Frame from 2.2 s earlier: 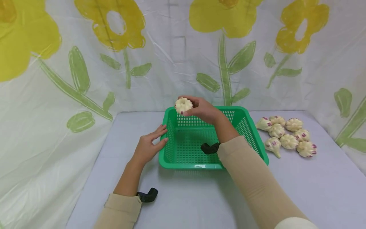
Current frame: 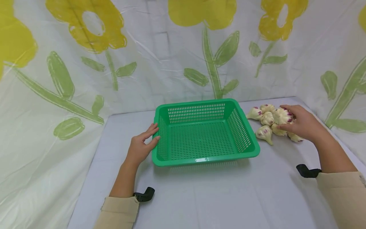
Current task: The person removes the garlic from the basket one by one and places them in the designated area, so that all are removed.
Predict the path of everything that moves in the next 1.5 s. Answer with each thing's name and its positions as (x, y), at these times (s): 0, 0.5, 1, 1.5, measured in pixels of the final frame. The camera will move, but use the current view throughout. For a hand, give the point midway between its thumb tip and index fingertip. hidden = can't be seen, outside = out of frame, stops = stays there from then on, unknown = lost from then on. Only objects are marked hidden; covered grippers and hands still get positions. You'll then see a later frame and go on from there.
white garlic bulb with purple tips: (281, 116) (282, 130) (282, 136) (280, 138)
right hand: (276, 117) (276, 130) (276, 136) (276, 139)

